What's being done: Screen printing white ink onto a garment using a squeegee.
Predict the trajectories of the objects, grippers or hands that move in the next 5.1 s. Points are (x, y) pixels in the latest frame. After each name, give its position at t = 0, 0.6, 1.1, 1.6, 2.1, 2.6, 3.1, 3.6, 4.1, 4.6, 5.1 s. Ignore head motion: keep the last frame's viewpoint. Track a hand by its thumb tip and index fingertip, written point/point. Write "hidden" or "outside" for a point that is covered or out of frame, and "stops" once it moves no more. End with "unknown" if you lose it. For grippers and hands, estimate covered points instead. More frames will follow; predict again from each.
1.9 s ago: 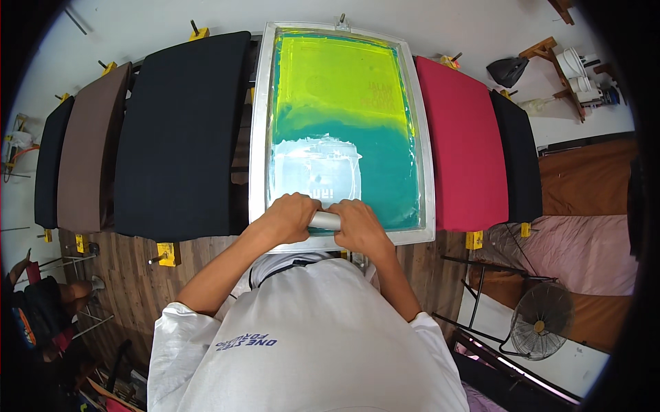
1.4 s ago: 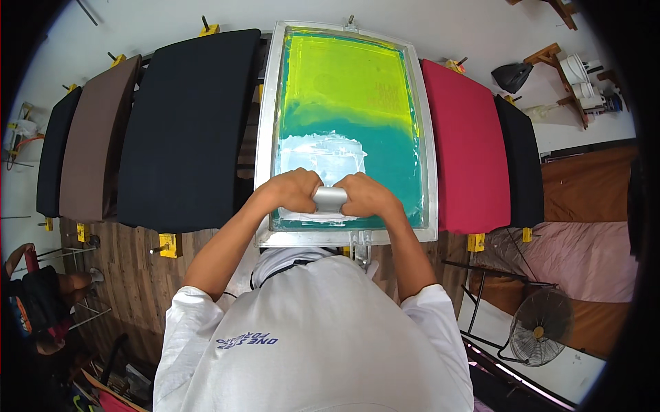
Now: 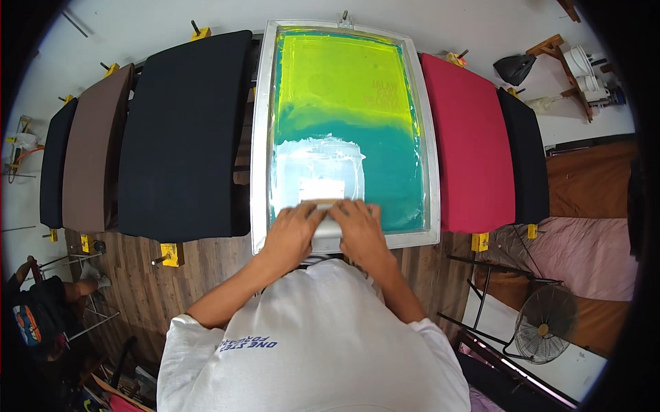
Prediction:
metal-handled squeegee with yellow blade: (327, 216) (325, 231) (322, 181) (325, 182) (325, 188) (329, 227) (322, 212) (323, 181) (323, 226) (322, 197) (329, 172)
left hand: (301, 235)/(322, 207) (302, 243)/(318, 220) (298, 190)/(315, 170) (301, 186)/(319, 165) (302, 193)/(318, 176) (302, 233)/(316, 220) (299, 229)/(317, 203) (300, 189)/(317, 169) (300, 237)/(317, 214) (301, 214)/(317, 191) (306, 182)/(317, 170)
right hand: (346, 227)/(333, 209) (346, 237)/(331, 221) (341, 187)/(329, 170) (340, 186)/(327, 171) (341, 195)/(331, 176) (348, 233)/(335, 217) (344, 230)/(329, 207) (343, 189)/(328, 172) (344, 243)/(331, 219) (344, 217)/(330, 192) (346, 179)/(332, 166)

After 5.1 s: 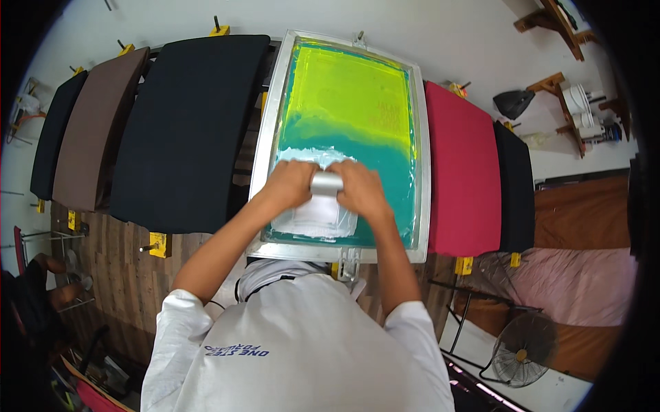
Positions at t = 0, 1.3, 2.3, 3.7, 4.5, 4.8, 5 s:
metal-handled squeegee with yellow blade: (327, 182) (319, 217) (316, 240) (312, 246) (318, 234) stops
left hand: (303, 190)/(316, 179) (297, 222)/(311, 209) (293, 260)/(310, 231) (294, 272)/(306, 233) (300, 252)/(308, 223) (299, 244)/(306, 223) (301, 241)/(306, 222)
right hand: (343, 191)/(330, 177) (333, 230)/(325, 211) (349, 267)/(340, 272) (345, 274)/(338, 285) stops

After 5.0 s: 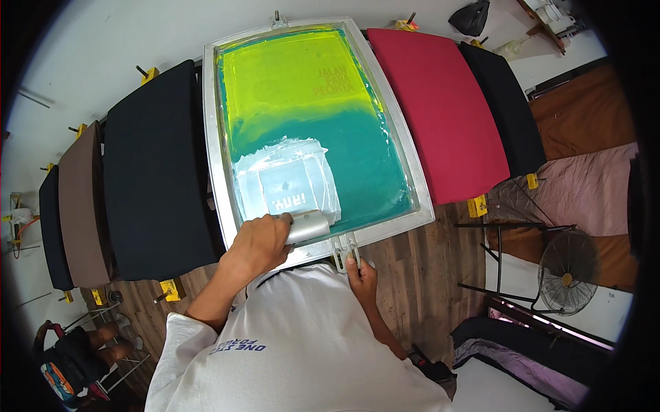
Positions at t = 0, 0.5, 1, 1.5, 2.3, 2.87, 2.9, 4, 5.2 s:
metal-handled squeegee with yellow blade: (301, 228) (301, 225) (302, 227) (306, 235) (304, 233) (291, 193) (292, 202) (298, 227) (291, 217)
left hand: (286, 245)/(284, 224) (285, 240)/(283, 222) (288, 244)/(286, 223) (289, 253)/(291, 225) (296, 251)/(298, 220) (277, 212)/(286, 186) (279, 222)/(288, 194) (286, 247)/(292, 216) (280, 249)/(287, 212)
right hand: (349, 257)/(350, 270) (348, 258)/(348, 267) (350, 257)/(348, 266) (352, 256)/(352, 268) (322, 240)/(308, 220) (308, 200)/(294, 187) (311, 209)/(297, 196) (321, 226)/(306, 217) (312, 225)/(298, 214)

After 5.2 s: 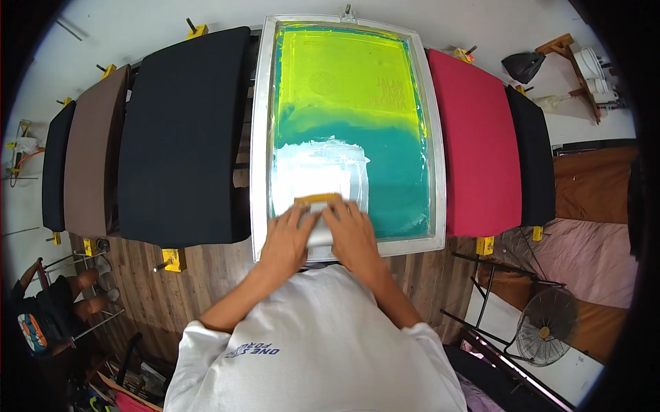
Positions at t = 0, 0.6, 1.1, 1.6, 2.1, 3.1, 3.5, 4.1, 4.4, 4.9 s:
metal-handled squeegee with yellow blade: (320, 216) (324, 192) (327, 196) (325, 241) (323, 187) (321, 185) (320, 188) (322, 191) (322, 195) (325, 199)
left hand: (300, 245)/(318, 211) (303, 214)/(319, 186) (307, 209)/(321, 189) (305, 261)/(323, 228) (305, 208)/(322, 179) (300, 206)/(314, 176) (298, 205)/(314, 175) (301, 213)/(317, 184) (301, 214)/(316, 186) (302, 221)/(319, 191)
right hand: (338, 229)/(327, 215) (342, 205)/(332, 189) (346, 201)/(335, 189) (343, 251)/(332, 233) (345, 198)/(335, 185) (338, 199)/(326, 179) (339, 201)/(325, 181) (339, 204)/(326, 187) (340, 206)/(328, 188) (344, 215)/(328, 192)

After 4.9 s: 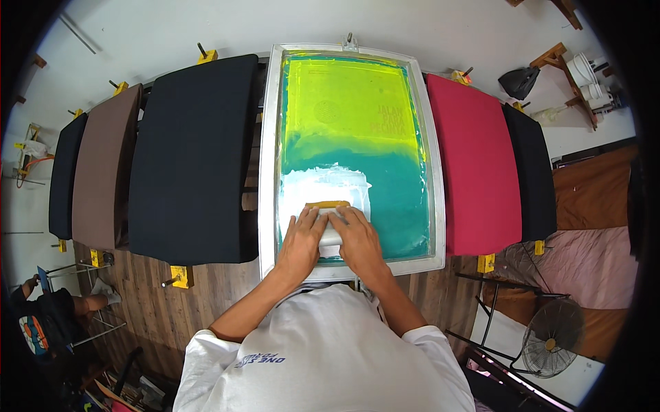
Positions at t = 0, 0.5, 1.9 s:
metal-handled squeegee with yellow blade: (329, 222) (330, 230) (328, 242)
left hand: (307, 243)/(323, 214) (310, 250)/(325, 220) (307, 260)/(324, 230)
right hand: (348, 237)/(332, 215) (348, 240)/(333, 221) (345, 248)/(332, 232)

